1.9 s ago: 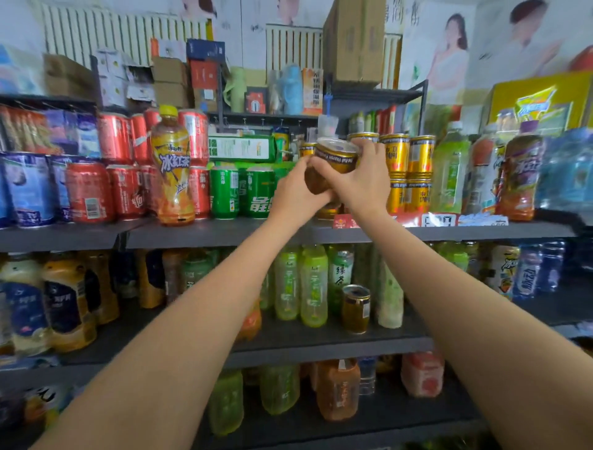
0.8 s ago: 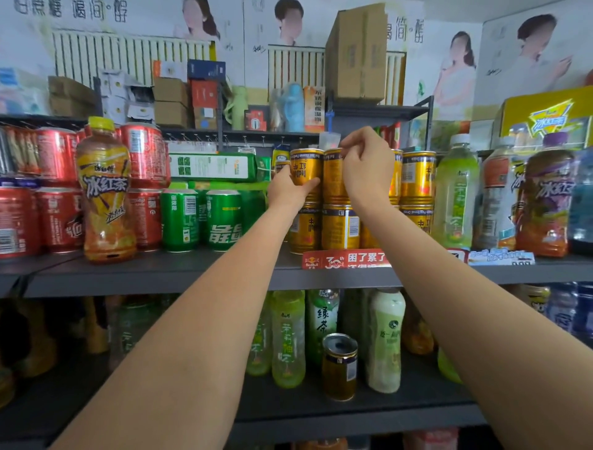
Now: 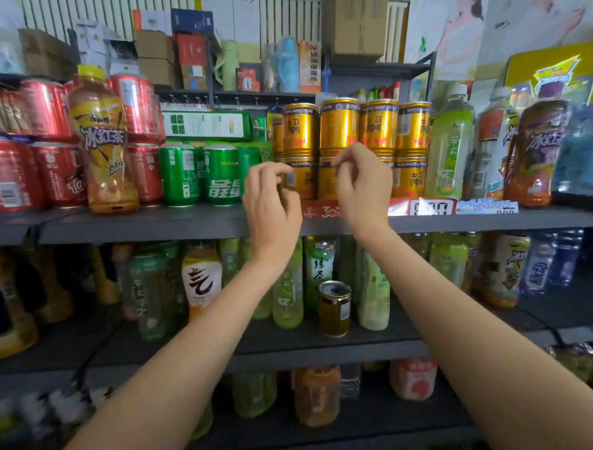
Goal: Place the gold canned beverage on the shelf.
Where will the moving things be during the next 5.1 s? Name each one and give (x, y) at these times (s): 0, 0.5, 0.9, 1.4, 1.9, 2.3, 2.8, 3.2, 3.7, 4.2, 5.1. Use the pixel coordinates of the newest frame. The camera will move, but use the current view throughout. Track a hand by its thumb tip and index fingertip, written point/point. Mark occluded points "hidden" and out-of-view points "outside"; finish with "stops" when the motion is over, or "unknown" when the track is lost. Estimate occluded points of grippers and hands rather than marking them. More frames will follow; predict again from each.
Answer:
gold drink can: (335, 308) (327, 321) (319, 309) (310, 206) (286, 156) (296, 183) (299, 183) (298, 182) (303, 181) stops
light green tea bottle: (448, 260) (448, 260) (448, 260) (448, 260) (448, 260) (448, 260) (448, 260) (448, 260) (448, 260) (498, 295) (501, 291)
left hand: (285, 190)/(290, 171) (296, 303)/(307, 291) (294, 310)/(300, 290) (302, 218)/(292, 191) (295, 164)/(273, 140) (306, 181)/(293, 167) (311, 183)/(295, 166) (304, 180)/(281, 156) (323, 281)/(328, 261) (421, 318)/(416, 296) (442, 299)/(421, 281)
right hand: (347, 160)/(332, 163) (314, 297)/(329, 283) (309, 314)/(327, 289) (288, 193)/(324, 172) (267, 140)/(294, 126) (285, 160)/(303, 153) (313, 150)/(312, 155) (308, 161)/(312, 146) (359, 285)/(357, 279) (445, 312)/(469, 311) (436, 311)/(456, 302)

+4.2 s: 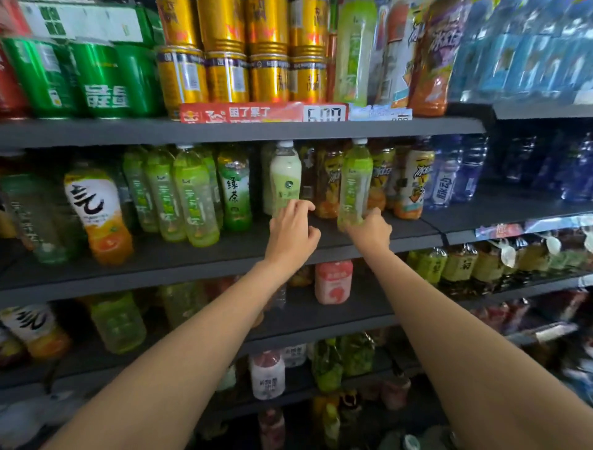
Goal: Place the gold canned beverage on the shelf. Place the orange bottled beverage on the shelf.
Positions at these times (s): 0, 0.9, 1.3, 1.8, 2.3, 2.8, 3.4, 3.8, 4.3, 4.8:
light green tea bottle: (355, 186) (363, 191) (276, 206) (143, 210) (145, 200) (155, 200) (153, 208) stops
orange drink bottle with white label and black cap: (97, 211) (97, 211) (97, 211) (97, 211) (97, 211) (97, 211) (97, 211) (51, 211) outside outside
left hand: (312, 223)/(312, 204) (338, 207)/(322, 192) (260, 231)/(244, 204) (163, 238)/(151, 219) (158, 217)/(142, 212) (164, 240)/(149, 225) (103, 244)/(102, 230) outside outside outside
right hand: (342, 219)/(366, 218) (337, 220)/(359, 213) (255, 246)/(280, 225) (155, 247)/(174, 234) (165, 228)/(180, 218) (185, 228)/(216, 216) (112, 219)/(125, 211) (58, 206)/(116, 190) outside outside

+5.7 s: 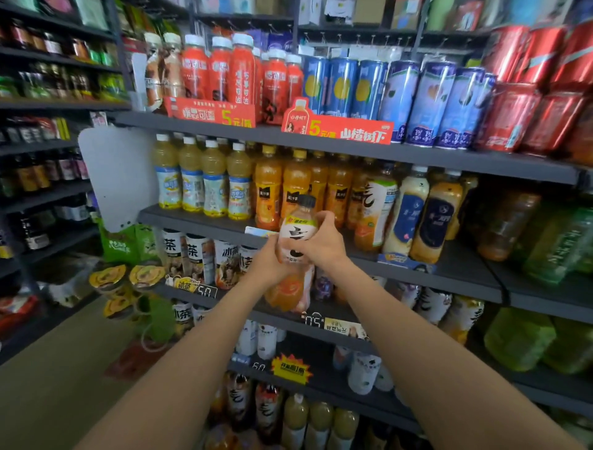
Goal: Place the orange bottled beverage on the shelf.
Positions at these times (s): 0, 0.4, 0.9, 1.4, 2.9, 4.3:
orange drink bottle with white label and black cap: (295, 252) (297, 262) (259, 340) (270, 340) (350, 290) (342, 285)
left hand: (307, 269)/(289, 242) (317, 273)/(293, 246) (279, 353)/(263, 295) (284, 351)/(275, 297) (346, 312)/(342, 280) (326, 259)/(333, 247)
right hand: (279, 240)/(312, 215) (280, 259)/(309, 218) (257, 292)/(270, 301) (270, 303)/(283, 300) (339, 288)/(363, 283) (357, 258)/(358, 256)

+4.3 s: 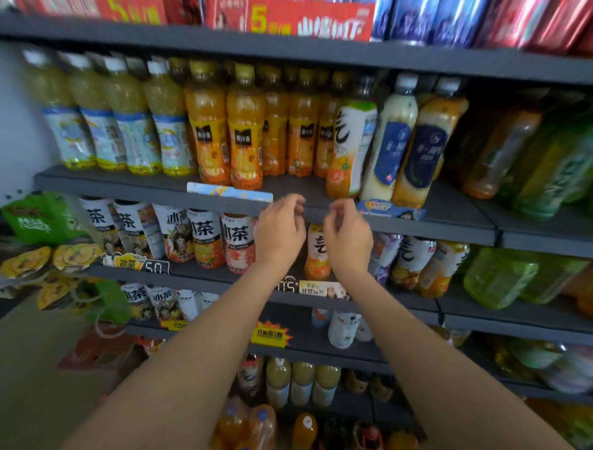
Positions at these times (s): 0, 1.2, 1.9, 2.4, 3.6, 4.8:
orange drink bottle with white label and black cap: (350, 141) (333, 145) (257, 257) (293, 261) (295, 250) (297, 249)
left hand: (294, 215)/(301, 199) (328, 173)/(305, 118) (281, 279)/(251, 242) (299, 282)/(285, 263) (280, 266)/(285, 240) (303, 291)/(298, 262)
right hand: (332, 210)/(333, 207) (322, 146)/(341, 79) (239, 213)/(265, 213) (291, 253)/(309, 242) (294, 230)/(307, 232) (318, 290)/(313, 259)

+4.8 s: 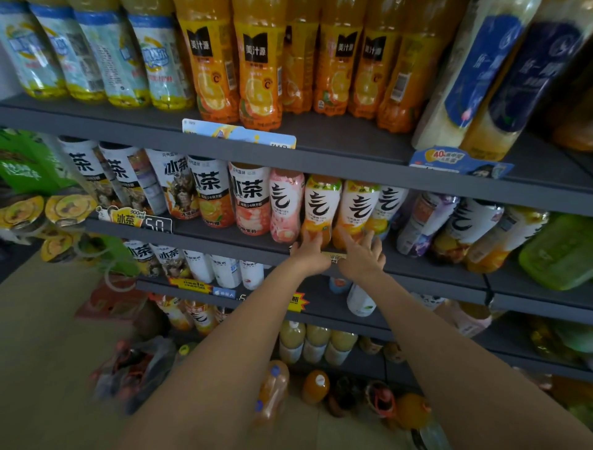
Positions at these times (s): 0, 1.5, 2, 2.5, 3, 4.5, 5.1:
orange drink bottle with white label and black cap: (355, 213) (377, 215) stops
brown milk tea bottle with navy label: (524, 84) (524, 84) (524, 84) (532, 68) (566, 76) outside outside
cream milk tea bottle with blue label: (471, 72) (471, 72) (471, 72) (478, 61) (451, 69) (437, 60) (435, 60)
left hand: (327, 261)/(321, 225) (558, 231)/outside outside (514, 79)/(463, 29) (484, 90)/(441, 66) (462, 77)/(427, 65) (456, 76)/(420, 60)
right hand: (344, 261)/(340, 223) outside outside (520, 97)/(545, 89) (549, 89)/(584, 88) (530, 97)/(530, 100) (498, 110)/(503, 102)

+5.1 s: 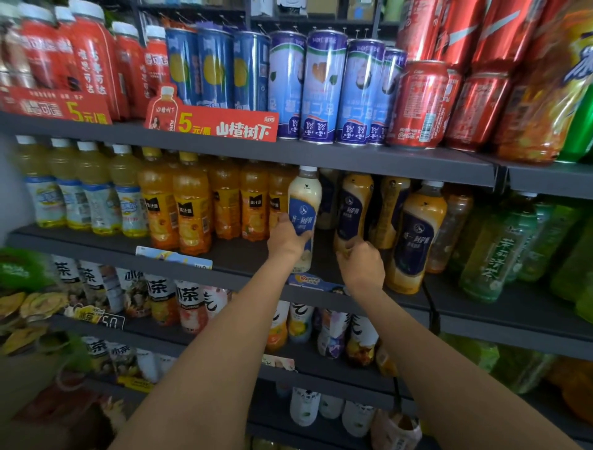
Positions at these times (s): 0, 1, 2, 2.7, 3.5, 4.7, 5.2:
brown milk tea bottle with navy label: (416, 238) (416, 238) (416, 238) (403, 234) (356, 223) (370, 236) (370, 236)
cream milk tea bottle with blue label: (303, 216) (317, 211) (317, 211) (317, 211) (317, 211) (317, 211) hidden
left hand: (310, 229)/(292, 217) (332, 226)/(323, 211) (433, 236)/(421, 222) (346, 239)/(329, 219) (339, 247)/(339, 214) outside outside
right hand: (341, 250)/(349, 243) (353, 244)/(355, 238) (533, 259)/(538, 265) (383, 257)/(406, 253) (341, 255)/(362, 247) outside outside

